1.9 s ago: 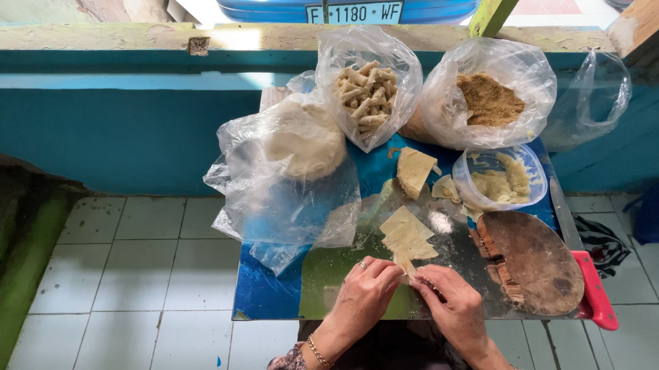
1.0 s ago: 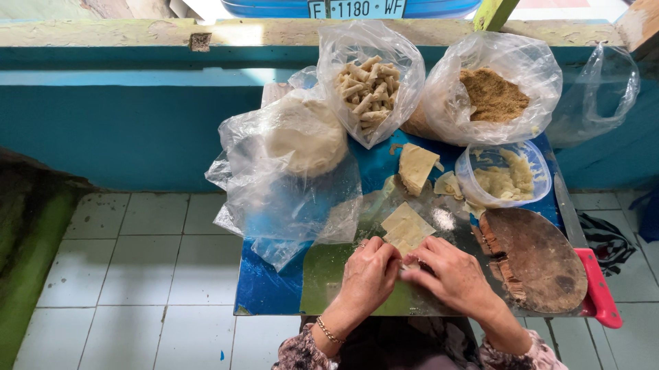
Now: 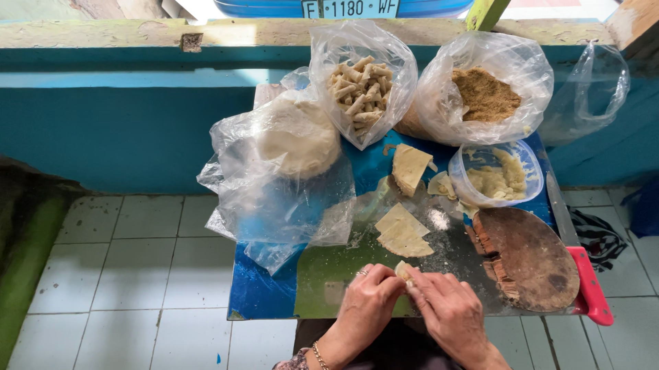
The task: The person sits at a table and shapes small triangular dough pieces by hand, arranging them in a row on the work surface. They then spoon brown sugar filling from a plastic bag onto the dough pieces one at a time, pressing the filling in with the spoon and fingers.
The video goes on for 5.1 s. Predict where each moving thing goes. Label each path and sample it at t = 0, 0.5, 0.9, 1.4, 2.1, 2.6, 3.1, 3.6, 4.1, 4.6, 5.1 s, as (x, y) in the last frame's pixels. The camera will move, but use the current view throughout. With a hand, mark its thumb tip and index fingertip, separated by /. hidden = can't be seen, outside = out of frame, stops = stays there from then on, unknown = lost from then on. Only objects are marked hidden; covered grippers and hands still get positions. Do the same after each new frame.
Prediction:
left hand: (402, 289)/(401, 285) (397, 282)/(395, 282) (403, 286)/(399, 283) (402, 285)/(398, 284) (396, 274)/(396, 274) (396, 272)/(399, 266) (378, 219)/(369, 221) (353, 63)/(359, 63) (356, 72)/(349, 63) (363, 67)/(362, 62) (321, 65)/(330, 49)
right hand: (413, 293)/(410, 268) (408, 289)/(411, 282) (409, 277)/(413, 271) (409, 279)/(414, 276) (414, 271)/(418, 266) (412, 273)/(414, 254) (428, 273)/(431, 253) (436, 286)/(436, 271) (437, 287)/(435, 274) (439, 285)/(437, 272) (445, 289)/(444, 276)

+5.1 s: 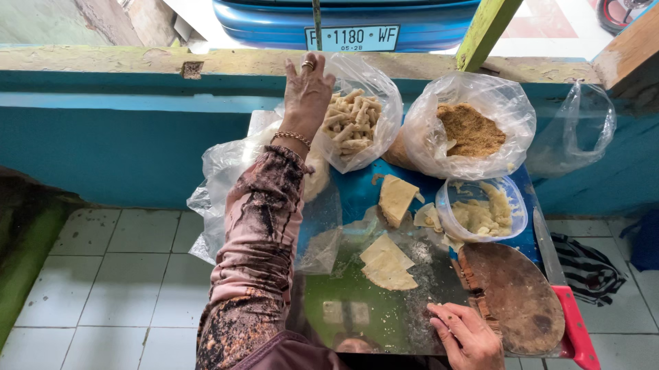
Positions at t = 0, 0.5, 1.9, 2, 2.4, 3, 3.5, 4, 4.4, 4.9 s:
left hand: (318, 92)/(327, 78) (334, 112)/(327, 92) (393, 306)/(396, 281) (396, 301)/(395, 270) (396, 290)/(391, 259) (396, 292)/(391, 262) (389, 297)/(387, 273) stops
right hand: (436, 320)/(434, 306) (437, 321)/(436, 308) (499, 241)/(482, 225) (467, 256)/(440, 232) (427, 250)/(401, 223) (505, 252)/(497, 222) (460, 126)/(463, 123) (452, 147)/(448, 141) (448, 127)/(448, 123) (455, 134)/(448, 130)

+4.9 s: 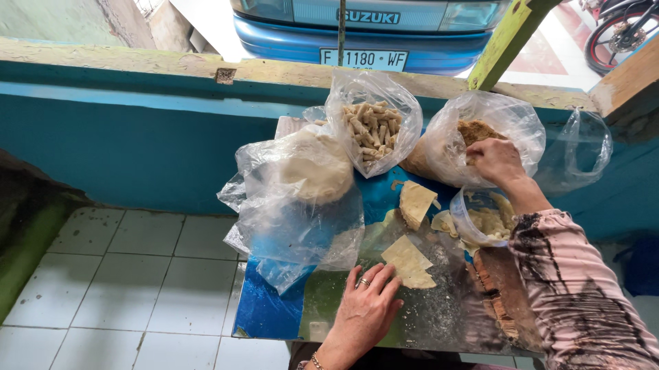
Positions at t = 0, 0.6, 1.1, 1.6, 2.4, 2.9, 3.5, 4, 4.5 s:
triangular dough wrapper: (413, 273) (413, 273) (413, 273) (413, 273) (413, 273) (413, 273) (410, 270) (405, 297) (406, 295)
small cream plastic spoon: hidden (493, 176) (420, 265) (414, 268) (457, 204) (487, 161) stops
left hand: (399, 306)/(398, 280) (393, 297)/(394, 277) (397, 281)/(405, 266) (393, 284)/(403, 272) (387, 267)/(380, 264) (386, 267)/(379, 262) (390, 265)/(385, 263) (388, 304)/(383, 300) (397, 308)/(397, 301)
right hand: (463, 151)/(457, 147) (511, 179)/(505, 171) (439, 270)/(431, 260) (439, 282)/(429, 267) (492, 137)/(489, 139) (423, 278)/(434, 270) (424, 273)/(425, 266) (418, 301)/(420, 289) (412, 307)/(422, 281)

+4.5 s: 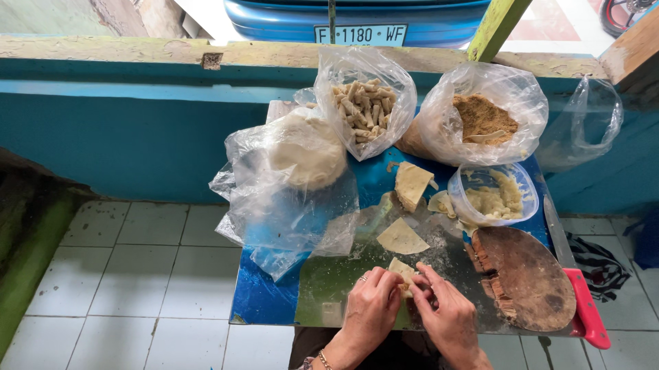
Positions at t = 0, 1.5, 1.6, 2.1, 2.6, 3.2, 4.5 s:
left hand: (397, 290)/(397, 283) (394, 281)/(391, 277) (396, 288)/(394, 286) (397, 286)/(391, 287) (397, 286)/(394, 285) (391, 277)/(392, 262) (391, 235)/(386, 227)
right hand: (414, 288)/(422, 263) (403, 297)/(405, 288) (405, 291)/(407, 285) (409, 299)/(410, 288) (407, 293)/(413, 283) (406, 290)/(404, 266) (417, 239)/(421, 233)

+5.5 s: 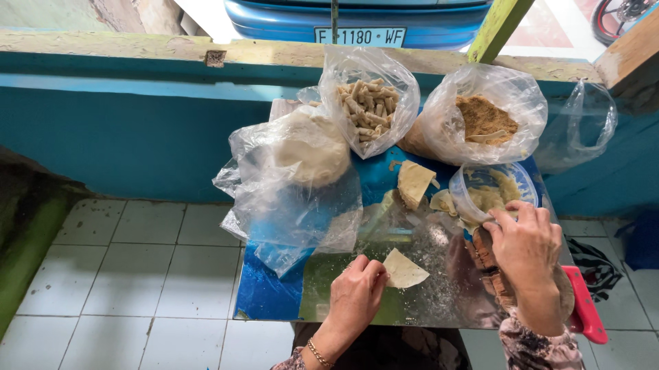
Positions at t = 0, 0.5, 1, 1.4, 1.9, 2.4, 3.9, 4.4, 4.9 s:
small cream plastic spoon: (490, 136) (490, 136) (490, 136) (490, 136) (487, 129) (469, 196) (539, 104) (482, 139) (482, 139)
right hand: (488, 222)/(493, 211) (431, 271)/(405, 249) (478, 225)/(486, 201) (498, 165)/(506, 153) (496, 114)/(488, 118) (492, 190)/(484, 188) (566, 100)/(566, 97) (434, 243)/(438, 236) (416, 277)/(421, 268)

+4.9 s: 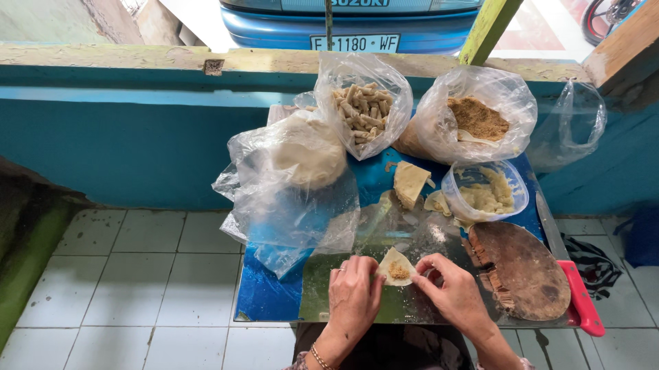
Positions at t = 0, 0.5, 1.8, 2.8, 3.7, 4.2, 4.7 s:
triangular dough wrapper: (396, 268) (397, 268) (395, 260) (396, 254) (397, 101) hidden hidden
triangular dough wrapper: hidden hidden hidden hidden hidden (414, 175) (440, 159)
left hand: (382, 278)/(375, 272) (388, 277)/(384, 273) (390, 277)/(388, 273) (388, 261)/(388, 253) (382, 242)/(381, 240) (401, 183)/(403, 179) (405, 200)/(409, 193)
right hand: (416, 278)/(420, 269) (409, 285)/(412, 267) (400, 270)/(401, 263) (401, 262)/(401, 253) (413, 105)/(411, 75) (409, 186)/(415, 180) (451, 162)/(450, 162)

